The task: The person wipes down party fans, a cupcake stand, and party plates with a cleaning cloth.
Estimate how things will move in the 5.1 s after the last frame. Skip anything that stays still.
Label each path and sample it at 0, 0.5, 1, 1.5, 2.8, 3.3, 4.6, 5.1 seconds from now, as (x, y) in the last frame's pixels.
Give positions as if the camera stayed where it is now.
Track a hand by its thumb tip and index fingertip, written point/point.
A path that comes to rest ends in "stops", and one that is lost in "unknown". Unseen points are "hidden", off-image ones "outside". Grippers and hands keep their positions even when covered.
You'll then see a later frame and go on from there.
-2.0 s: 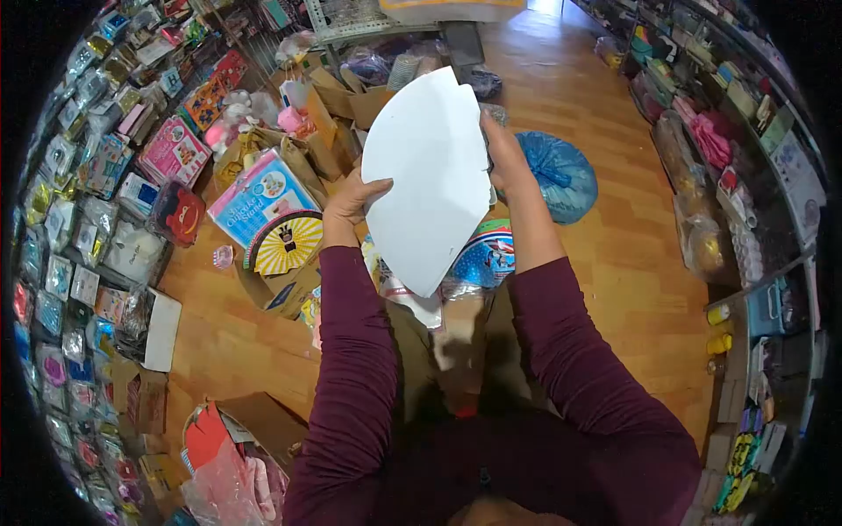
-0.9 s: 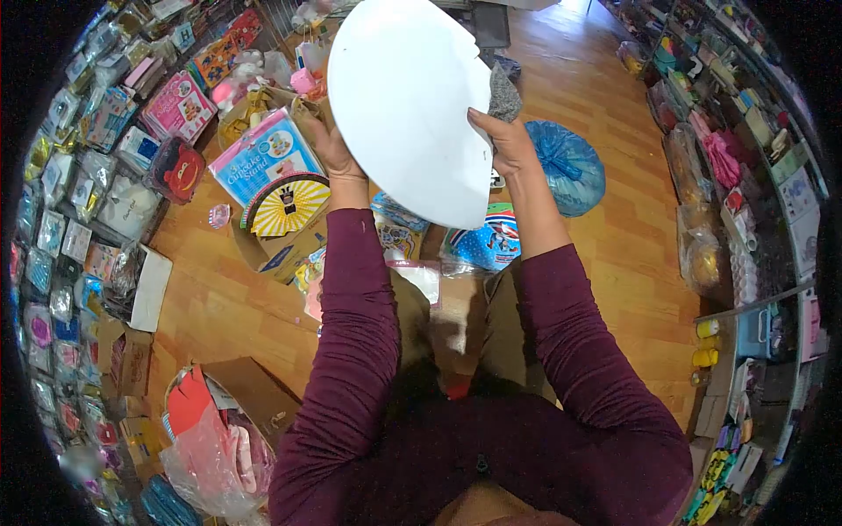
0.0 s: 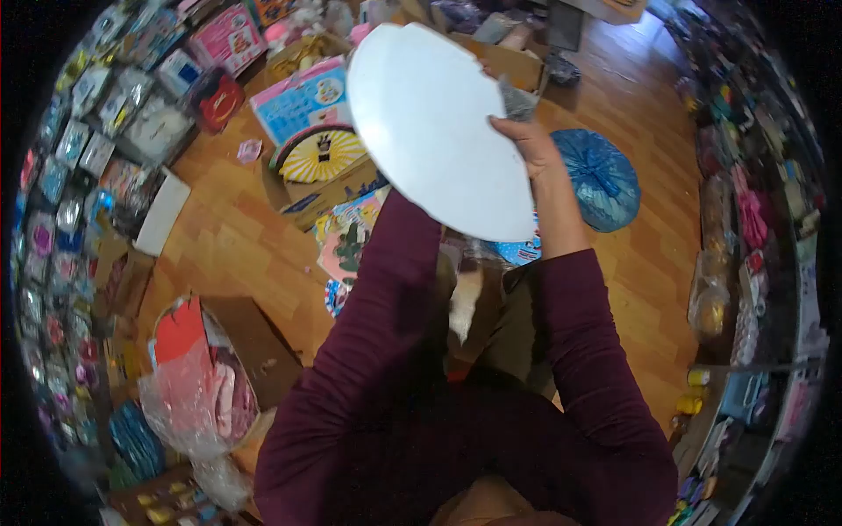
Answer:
stack of black Batman paper fans with white backs: (441, 129) (509, 105) (499, 65) (460, 70) (466, 155) (417, 123) (328, 143) (321, 154)
gray cleaning cloth: (517, 101) (578, 102) (574, 99) (544, 102) (560, 140) (594, 182) (514, 204) (506, 208)
left hand: (404, 83)/(440, 78) (441, 68)/(443, 77) (434, 43)/(464, 60) (446, 56)/(452, 51) (445, 132)/(452, 116) (387, 110)/(392, 93) (310, 141)/(311, 130) (321, 147)/(315, 127)
right hand: (494, 119)/(489, 112) (544, 108)/(556, 92) (552, 104)/(564, 94) (526, 122)/(527, 100) (569, 189)/(563, 178) (606, 178)/(610, 154) (525, 195)/(522, 176) (520, 197)/(515, 180)

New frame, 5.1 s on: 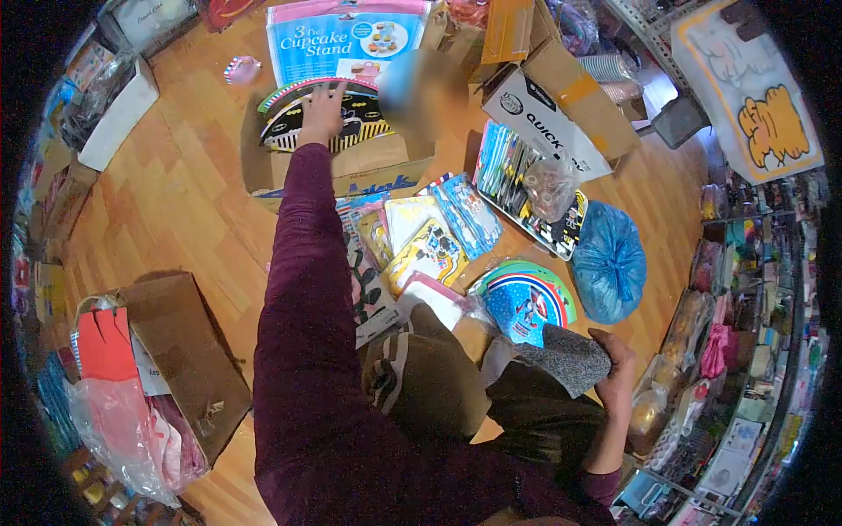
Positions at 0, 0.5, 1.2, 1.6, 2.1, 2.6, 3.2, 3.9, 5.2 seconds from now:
gray cleaning cloth: (568, 358) (558, 365) (552, 383) (563, 393) (560, 392) (564, 391) (592, 398) hidden (509, 396)
left hand: (339, 113)/(343, 82) (405, 130)/(398, 102) unknown
right hand: (590, 355)/(594, 333) (581, 359)/(587, 334) (583, 379)/(582, 357) (588, 389)/(588, 370) (588, 390)/(588, 368) (588, 390)/(589, 372) (613, 401)/(614, 378) (516, 426)/(514, 423) (502, 407)/(504, 402)

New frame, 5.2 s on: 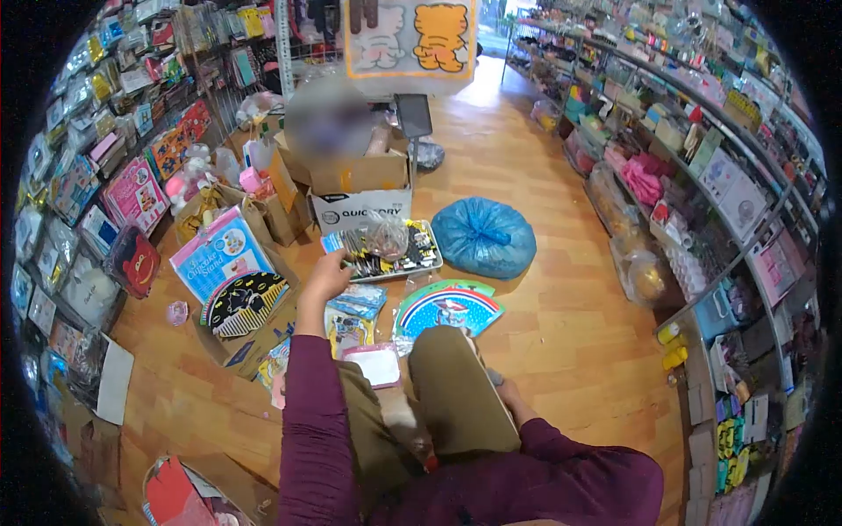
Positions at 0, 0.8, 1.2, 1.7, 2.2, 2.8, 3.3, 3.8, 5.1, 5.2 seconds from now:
gray cleaning cloth: (493, 377) (522, 340) (457, 302) (436, 305) (479, 302) (505, 326) (493, 335) (496, 330) (466, 286) (472, 286)
blue Captain America paper fan: (449, 313) (449, 313) (449, 313) (449, 313) (449, 313) (449, 313) (449, 313) (433, 268) (420, 281) (420, 276)
left hand: (354, 267)/(348, 262) (408, 334)/(407, 341) (409, 323)/(400, 315) (408, 329)/(403, 330) (408, 331)/(403, 331) (410, 329)/(405, 323) (413, 329)/(409, 325) (420, 324)/(417, 319) (408, 325)/(411, 319) (394, 314)/(397, 309)
right hand: (495, 388)/(497, 386) (526, 336)/(526, 333) (450, 325)/(461, 310) (424, 327)/(427, 310) (466, 319)/(468, 304) (515, 321)/(513, 319) (490, 332)/(491, 331) (504, 322)/(500, 321) (472, 298)/(470, 288) (487, 293)/(484, 289)

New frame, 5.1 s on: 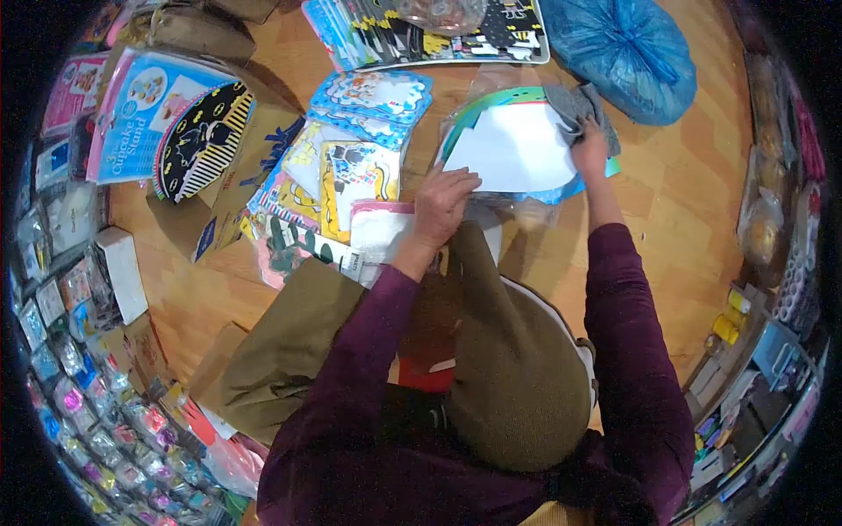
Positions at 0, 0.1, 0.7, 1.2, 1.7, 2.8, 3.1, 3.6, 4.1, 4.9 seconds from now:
gray cleaning cloth: (579, 112) (586, 113) (602, 171) (544, 151) (499, 146) (556, 152) (592, 162) (588, 167) (620, 184) (550, 117)
blue Captain America paper fan: (513, 147) (520, 163) (343, 156) (356, 158) stops
blue Captain America paper fan: hidden (539, 150) (539, 150) (539, 150) (539, 150) (539, 150) (539, 150) (539, 145) (568, 130) (526, 154)
left hand: (463, 188)/(472, 180) (437, 184)/(445, 175) (281, 224)/(277, 220) (469, 166)/(459, 150) (467, 171)/(455, 155) (468, 169)/(455, 164) (472, 165)/(464, 168) (484, 154)/(481, 148) (499, 157)/(508, 151) (474, 197)/(480, 193)
right hand: (583, 136)/(583, 118) (607, 139)/(605, 128) (615, 182)/(618, 173) (527, 183)/(533, 158) (497, 194)/(490, 166) (557, 173)/(559, 155) (589, 175)/(598, 168) (582, 180)/(592, 173) (639, 195)/(636, 184) (549, 149)/(544, 125)

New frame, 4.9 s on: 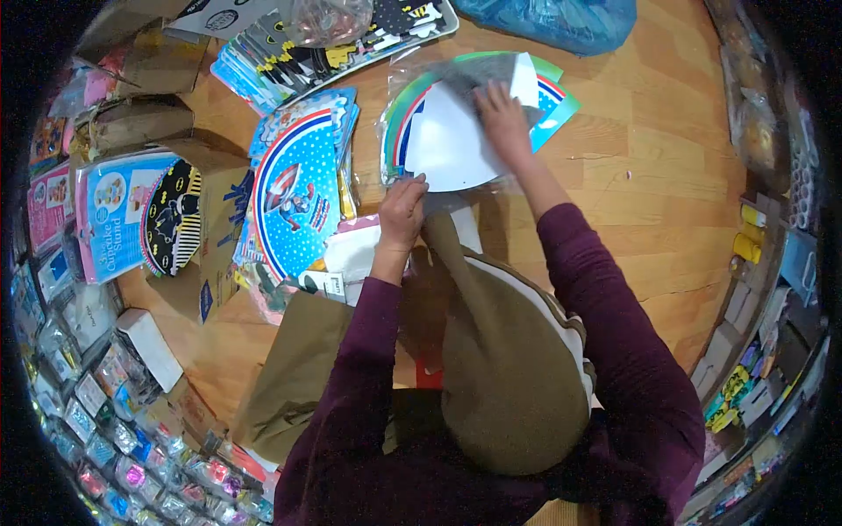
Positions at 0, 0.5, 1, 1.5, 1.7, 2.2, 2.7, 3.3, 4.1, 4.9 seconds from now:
gray cleaning cloth: (480, 83) (586, 93) (576, 120) (573, 123) (571, 120) (566, 119) (564, 118) (532, 86) (447, 121) (570, 84)
blue Captain America paper fan: (467, 129) (367, 147) (306, 188) stops
blue Captain America paper fan: (547, 103) (547, 103) (547, 103) (547, 103) (547, 103) (547, 103) (547, 103) (547, 103) (547, 103) (478, 121)
left hand: (420, 193)/(424, 188) (263, 241)/(258, 241) (262, 264)/(258, 267) unknown
right hand: (490, 115)/(477, 93) (593, 104)/(592, 94) (590, 130)/(587, 120) (587, 135)/(586, 125) (584, 132)/(582, 122) (581, 135)/(578, 124) (578, 134)/(575, 123) (540, 122)/(538, 101) (456, 159)/(443, 134) (580, 95)/(582, 84)

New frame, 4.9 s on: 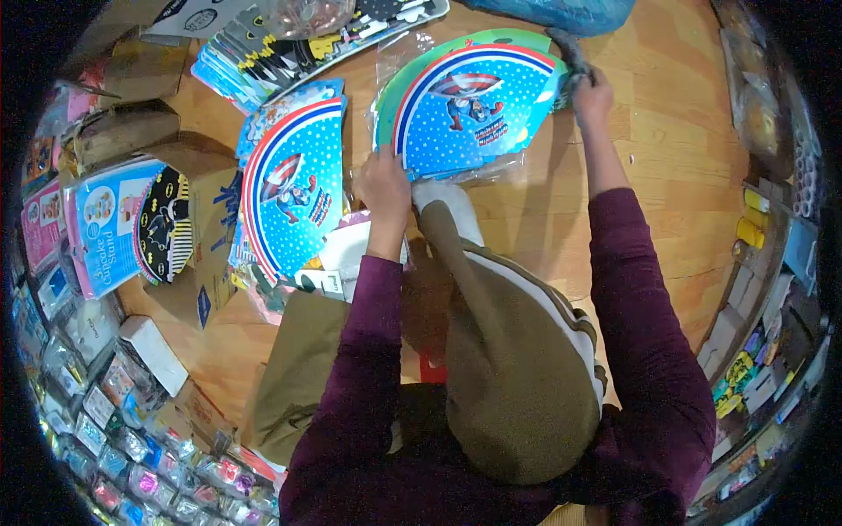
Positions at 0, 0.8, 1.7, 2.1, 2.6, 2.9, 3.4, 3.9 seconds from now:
gray cleaning cloth: (570, 66) (652, 96) (542, 58) (583, 107) (564, 107) (561, 109) (564, 104) (576, 104)
blue Captain America paper fan: (474, 107) (475, 93) (446, 106) (407, 94) (292, 186) stops
left hand: (400, 159)/(391, 162) (425, 183)/(427, 175) (399, 186)/(405, 175) (287, 191)/(286, 190) (263, 263)/(267, 268) (266, 259)/(264, 265) (404, 160)/(375, 149) (406, 156)/(394, 156)
right hand: (580, 77)/(582, 66) (666, 103)/(666, 91) (560, 69)/(558, 57) (601, 116)/(598, 105) (582, 117)/(578, 104) (582, 119)/(577, 107) (585, 117)/(580, 105) (594, 116)/(591, 104)

